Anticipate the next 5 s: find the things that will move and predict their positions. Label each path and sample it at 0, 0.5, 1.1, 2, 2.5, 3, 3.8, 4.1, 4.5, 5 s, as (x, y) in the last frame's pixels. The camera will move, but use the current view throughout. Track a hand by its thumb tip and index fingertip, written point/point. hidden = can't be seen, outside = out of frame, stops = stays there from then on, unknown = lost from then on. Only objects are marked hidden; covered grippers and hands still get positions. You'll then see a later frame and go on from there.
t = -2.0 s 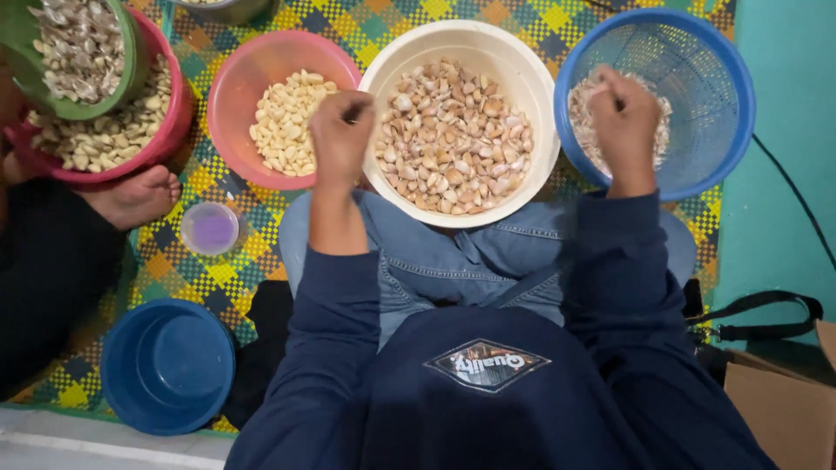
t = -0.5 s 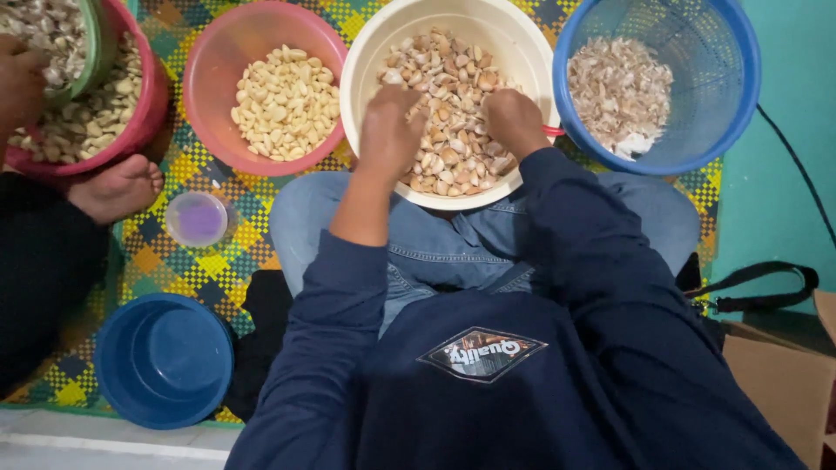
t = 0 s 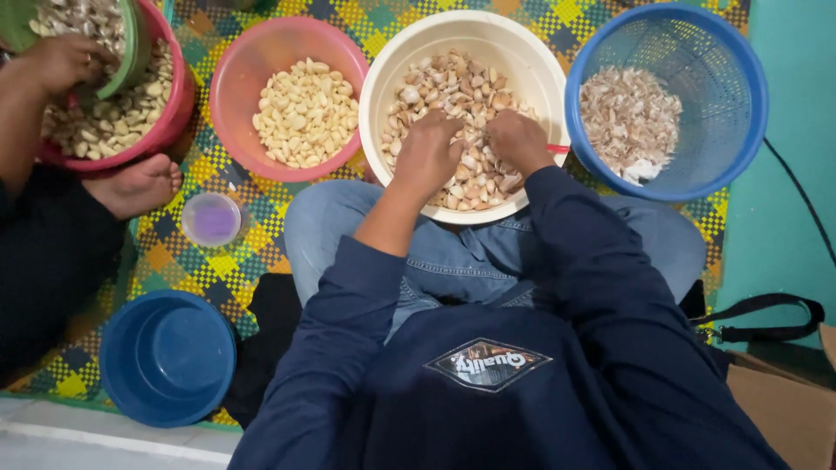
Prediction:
small knife with green and red handle: (543, 148) (516, 136) (510, 162) (504, 161) hidden hidden hidden (520, 162) hidden hidden
garlic clove: hidden (473, 115) (477, 120) (478, 130) (480, 132) (480, 131) (479, 122) (467, 125) stops
left hand: (464, 148)/(463, 131) (467, 135)/(469, 115) (476, 131)/(466, 110) (476, 137)/(467, 124) (479, 141)/(472, 134) (474, 138)/(477, 135) (464, 127)/(466, 113) (457, 127)/(462, 114) stops
right hand: (490, 130)/(498, 133) (486, 105)/(491, 100) (493, 119)/(483, 114) (488, 140)/(480, 116) (489, 142)/(485, 120) (491, 139)/(481, 122) (490, 136)/(488, 118) (474, 149)/(471, 132) (479, 145)/(477, 129) (505, 126)/(504, 107)

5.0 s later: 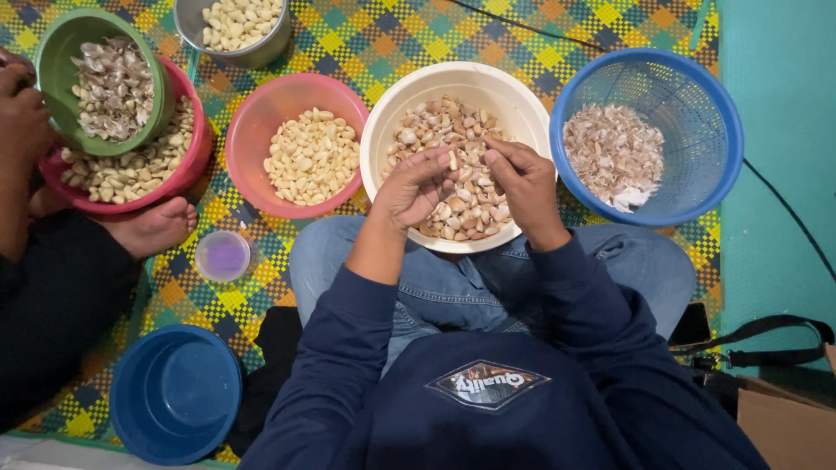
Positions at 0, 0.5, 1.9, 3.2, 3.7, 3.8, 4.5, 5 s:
right hand: (489, 156)/(487, 140) (460, 179)/(457, 158) (483, 160)/(480, 144) (466, 170)/(462, 156) (461, 176)/(458, 158) (459, 178)/(454, 159) (467, 169)/(462, 156) (477, 162)/(473, 146)

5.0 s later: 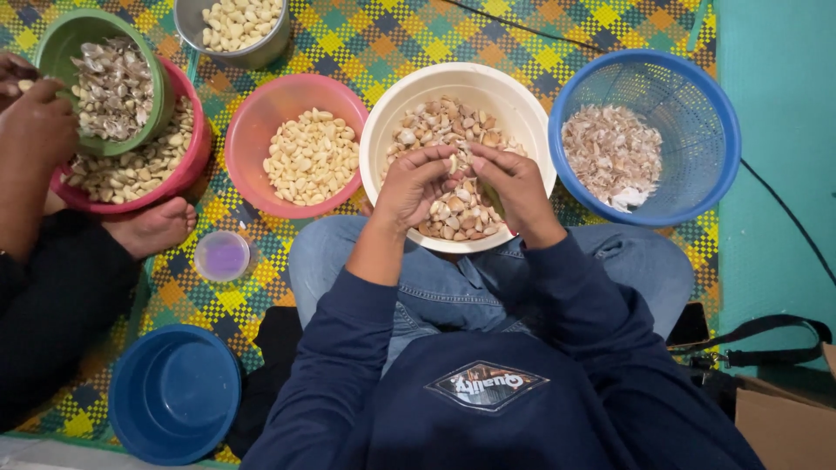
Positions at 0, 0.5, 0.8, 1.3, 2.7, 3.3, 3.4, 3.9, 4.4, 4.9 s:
left hand: (451, 164)/(451, 150) (452, 162)/(448, 156) (454, 163)/(450, 158) (456, 169)/(451, 163) (446, 157)/(444, 150) (465, 175)/(455, 150) (466, 178)/(457, 151) (451, 162)/(451, 144) stops
right hand: (479, 162)/(475, 146) (469, 172)/(465, 154) (472, 170)/(465, 156) (470, 171)/(463, 158) (475, 169)/(467, 155) (475, 166)/(469, 155) (483, 159)/(475, 147) (484, 158)/(477, 146) (474, 165)/(470, 149) (472, 169)/(468, 153)

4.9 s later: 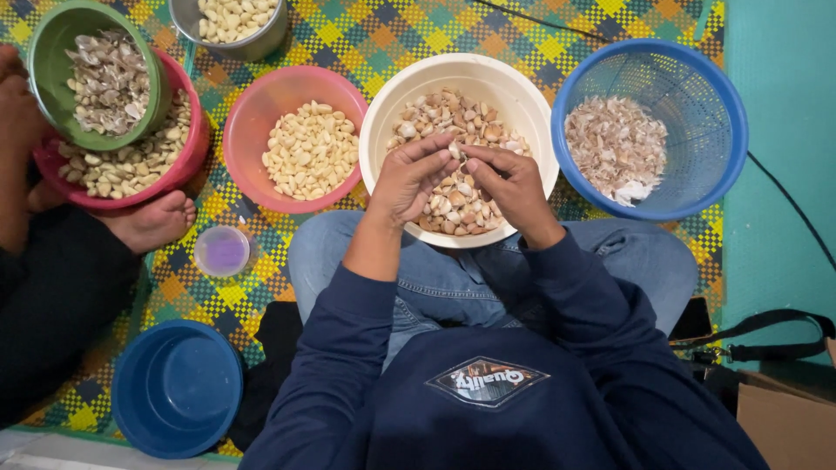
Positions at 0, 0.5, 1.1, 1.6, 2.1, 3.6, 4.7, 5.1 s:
small knife with green and red handle: hidden hidden hidden hidden hidden (672, 116) (519, 162) (492, 178)
garlic clove: (455, 150) (451, 150) (453, 152) (455, 155) (454, 160) (409, 129) (434, 142) (448, 150)
left hand: (448, 155)/(447, 138) (445, 155)/(441, 141) (445, 155)/(442, 144) (448, 158)/(446, 145) (450, 162)/(450, 148) (402, 139)/(400, 119) (426, 148)/(424, 132) (442, 156)/(440, 140)
right hand: (472, 166)/(467, 149) (463, 169)/(460, 146) (462, 166)/(458, 151) (467, 162)/(463, 148) (467, 160)/(463, 145) (667, 100)/(669, 136) (496, 149)/(489, 142) (459, 170)/(456, 149)

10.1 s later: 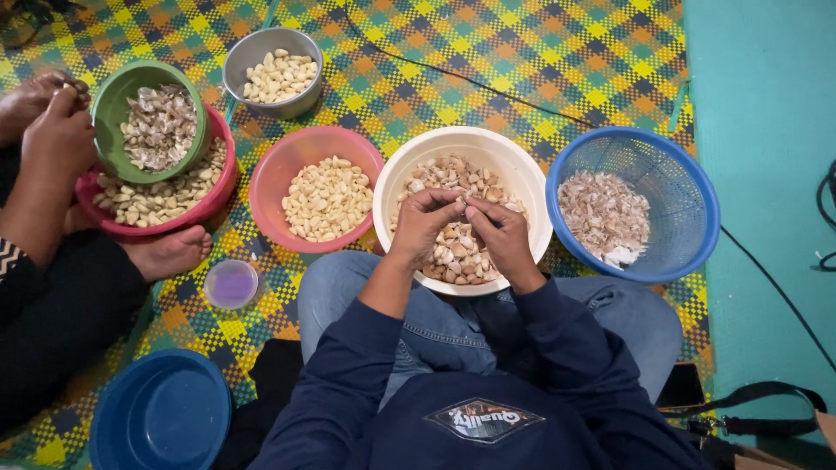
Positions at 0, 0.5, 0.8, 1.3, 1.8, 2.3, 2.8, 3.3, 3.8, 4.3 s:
right hand: (469, 211)/(468, 197) (471, 210)/(469, 196) (474, 209)/(472, 197) (479, 205)/(476, 195) (472, 213)/(469, 200) (466, 216)/(467, 201) (465, 215)/(464, 203) (474, 210)/(469, 201) (481, 209)/(473, 201) (492, 204)/(484, 195)

